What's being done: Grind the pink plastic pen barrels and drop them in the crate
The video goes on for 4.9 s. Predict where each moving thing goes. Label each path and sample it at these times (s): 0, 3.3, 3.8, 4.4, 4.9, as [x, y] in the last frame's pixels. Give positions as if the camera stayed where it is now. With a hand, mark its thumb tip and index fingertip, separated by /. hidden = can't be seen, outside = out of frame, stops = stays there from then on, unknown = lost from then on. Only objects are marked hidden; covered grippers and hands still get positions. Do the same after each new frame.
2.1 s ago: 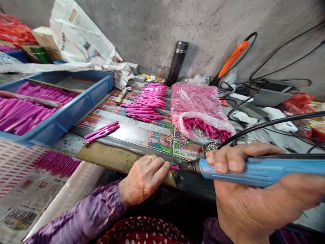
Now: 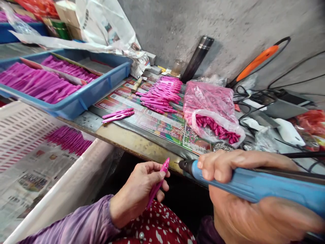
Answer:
blue electric rotary tool: [251, 184] hidden [223, 178] [257, 166] [269, 150]
pink plastic pen barrel: [158, 182] [163, 176] [163, 176] [126, 127] [121, 117]
left hand: [174, 174]/[168, 176] [170, 171]/[167, 175] [169, 171]/[167, 174] [128, 126]/[130, 127] [128, 118]/[130, 118]

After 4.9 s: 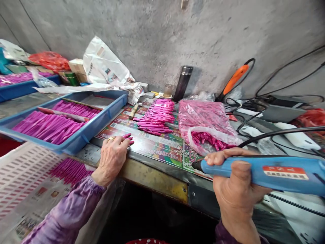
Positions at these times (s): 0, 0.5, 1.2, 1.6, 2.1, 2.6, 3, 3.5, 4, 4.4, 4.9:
blue electric rotary tool: [259, 171] [256, 173] [264, 175] [266, 175] [270, 172] [265, 184] [258, 185] [260, 185] [262, 171] [245, 153] [246, 158]
pink plastic pen barrel: hidden hidden hidden [164, 127] [164, 155] [169, 180] [167, 180] [167, 179] [170, 179] stops
left hand: [127, 144]/[129, 144] [158, 132]/[158, 135] [167, 130]/[167, 133] [167, 129]/[168, 130] [170, 156]/[171, 156] [178, 182]/[177, 185] [175, 182]/[175, 189] [177, 183]/[181, 178] [174, 186]/[181, 179] stops
right hand: [237, 159]/[228, 157] [232, 159]/[227, 157] [245, 164]/[230, 161] [245, 162]/[232, 159] [258, 161]/[238, 157] outside/[257, 172] outside/[252, 174] outside/[251, 173] [297, 168]/[247, 159] [227, 143]/[223, 145] [237, 148]/[225, 148]

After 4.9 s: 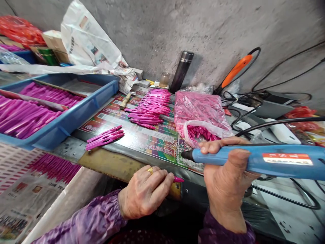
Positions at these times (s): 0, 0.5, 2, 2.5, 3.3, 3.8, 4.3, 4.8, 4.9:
blue electric rotary tool: [251, 158] [260, 166] [283, 175] [288, 178] [288, 181] [308, 192] [305, 192] stops
pink plastic pen barrel: [162, 178] [163, 178] [168, 164] [169, 164] [169, 165] stops
left hand: [166, 185]/[175, 177] [166, 186]/[176, 177] [179, 166]/[171, 171] [178, 166]/[177, 166] [178, 167]/[175, 170] [177, 167]/[176, 169] [178, 169]/[177, 170] [178, 170]/[175, 174] [178, 170]/[175, 174]
right hand: [243, 147]/[226, 145] [275, 158]/[233, 152] outside/[254, 158] outside/[257, 162] outside/[263, 165] unknown

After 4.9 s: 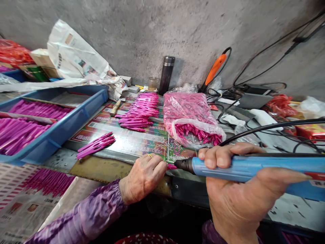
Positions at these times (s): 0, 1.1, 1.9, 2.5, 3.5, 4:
left hand: [167, 167]/[165, 172] [165, 166]/[169, 165] stops

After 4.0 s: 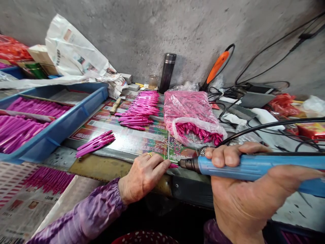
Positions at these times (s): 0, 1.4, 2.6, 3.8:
blue electric rotary tool: [257, 167] [256, 167] [215, 202] [190, 214]
pink plastic pen barrel: [160, 165] [160, 164] [140, 203] [148, 208]
left hand: [166, 167]/[170, 165] [166, 166]/[170, 165] [153, 197]/[151, 200] [160, 194]/[154, 203]

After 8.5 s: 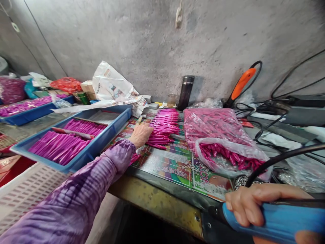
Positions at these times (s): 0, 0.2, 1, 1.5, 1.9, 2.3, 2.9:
blue electric rotary tool: hidden [287, 224] [286, 212] [281, 208] [284, 218] [281, 224] [283, 228]
pink plastic pen barrel: hidden hidden [156, 164] [167, 191] [176, 203] stops
left hand: [149, 131]/[150, 135] [148, 131]/[150, 135] [168, 164]/[165, 163] [173, 193]/[179, 192] [184, 207]/[186, 209] [181, 206]/[184, 214] [181, 207]/[188, 200]

